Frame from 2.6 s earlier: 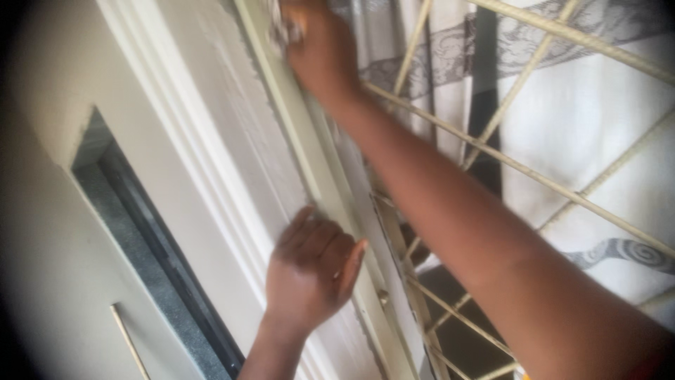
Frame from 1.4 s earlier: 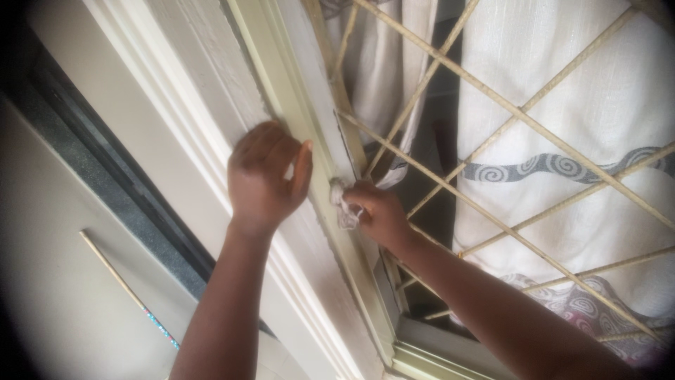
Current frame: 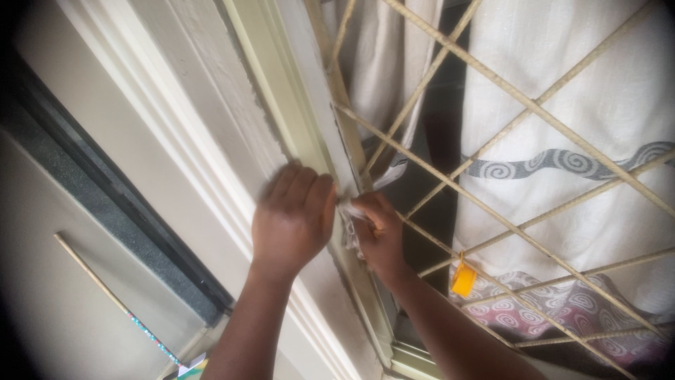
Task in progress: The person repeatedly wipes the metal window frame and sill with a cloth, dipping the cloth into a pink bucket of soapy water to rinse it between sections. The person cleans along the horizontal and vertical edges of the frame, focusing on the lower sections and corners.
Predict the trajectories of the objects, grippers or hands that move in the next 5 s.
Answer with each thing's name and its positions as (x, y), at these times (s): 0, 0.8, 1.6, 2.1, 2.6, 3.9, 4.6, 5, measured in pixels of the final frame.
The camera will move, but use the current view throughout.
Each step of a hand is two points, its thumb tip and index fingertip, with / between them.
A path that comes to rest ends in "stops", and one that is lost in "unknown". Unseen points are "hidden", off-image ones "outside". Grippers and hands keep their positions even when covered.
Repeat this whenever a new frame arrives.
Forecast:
off-white cleaning cloth: (349, 224) (343, 216) (356, 234) (353, 234) (355, 226) (367, 274) (349, 222) (370, 246)
left hand: (334, 179)/(330, 184) (338, 181)/(331, 191) (334, 181)/(326, 185) (330, 183)/(322, 188) (329, 180)/(320, 187) (328, 182)/(316, 195) (327, 186)/(317, 196) (330, 178)/(319, 189)
right hand: (358, 216)/(352, 200) (349, 215)/(339, 204) (352, 219)/(355, 206) (353, 218)/(343, 209) (337, 200)/(352, 193) (369, 265)/(353, 253) (335, 201)/(332, 191) (334, 188)/(349, 186)

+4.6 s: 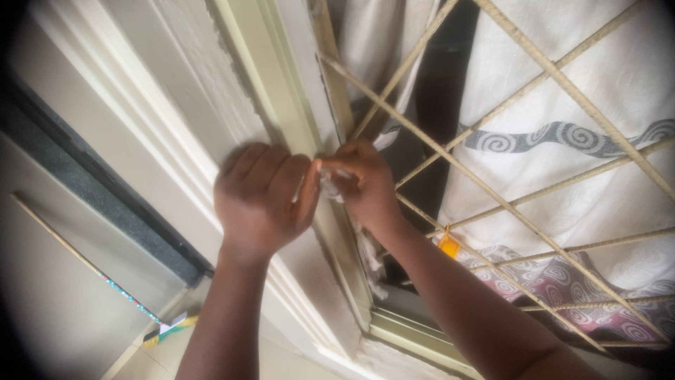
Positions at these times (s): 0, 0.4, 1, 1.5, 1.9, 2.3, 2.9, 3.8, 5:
off-white cleaning cloth: (337, 195) (357, 221) (358, 219) (366, 278) (360, 265) (345, 238) (349, 216) (353, 282) outside
left hand: (316, 157)/(304, 167) (320, 148)/(307, 159) (305, 157)/(292, 163) (310, 156)/(296, 164) (310, 152)/(294, 163) (309, 151)/(295, 162) (317, 139)/(302, 153) (308, 139)/(294, 152) outside
right hand: (323, 171)/(321, 160) (323, 156)/(341, 156) (352, 186)/(363, 178) (323, 177)/(320, 162) (333, 177)/(323, 162) (328, 166)/(328, 161) (323, 148)/(339, 145) (324, 186)/(325, 175) outside

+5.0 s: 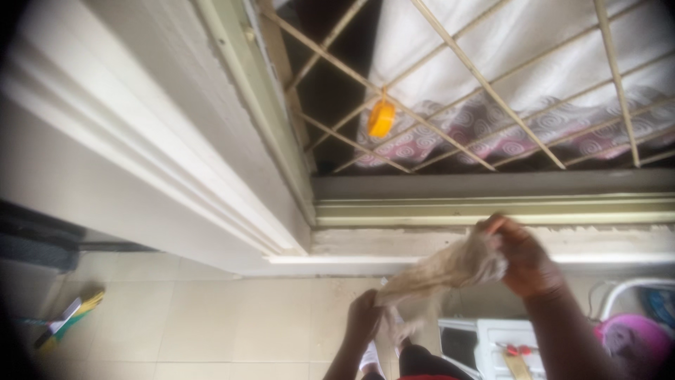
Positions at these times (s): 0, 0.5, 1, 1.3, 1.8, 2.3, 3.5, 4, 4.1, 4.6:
off-white cleaning cloth: (443, 274) (412, 293) (484, 330) (569, 361) (570, 335) (573, 335) (598, 353) (583, 344) stops
left hand: (379, 307)/(383, 298) (382, 309)/(379, 293) (500, 338)/(497, 316) (595, 366)/(590, 344) (588, 362)/(567, 332) (612, 353)/(588, 346) (606, 371)/(590, 353) (577, 358)/(564, 356) (578, 355)/(566, 357) (581, 358)/(572, 362)
right hand: (500, 247)/(490, 231) (452, 292)/(452, 290) (472, 356)/(487, 319) (556, 379)/(554, 359) (586, 346)/(589, 337) (567, 327)/(576, 326) (603, 337)/(600, 331) (609, 323)/(604, 333) (610, 323)/(604, 339) (614, 328)/(598, 338)

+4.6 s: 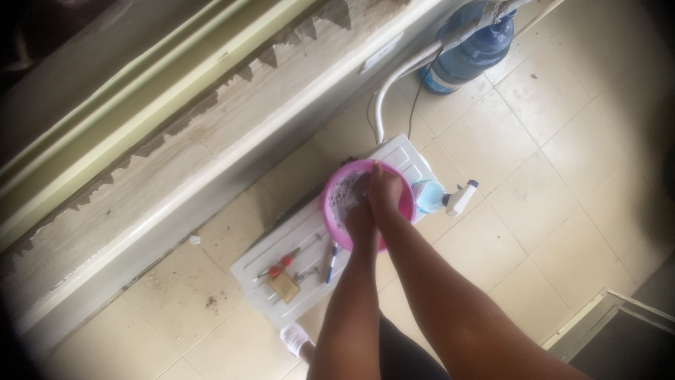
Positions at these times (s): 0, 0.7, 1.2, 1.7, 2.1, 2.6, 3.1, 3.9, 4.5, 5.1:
off-white cleaning cloth: (369, 196) (316, 224) (112, 346) outside outside outside outside outside outside outside
left hand: (375, 206)/(372, 213) (347, 238)/(327, 224) outside outside outside outside outside outside outside outside
right hand: (377, 164)/(371, 182) (310, 238)/(311, 217) (110, 357)/(119, 326) outside outside outside outside outside outside outside

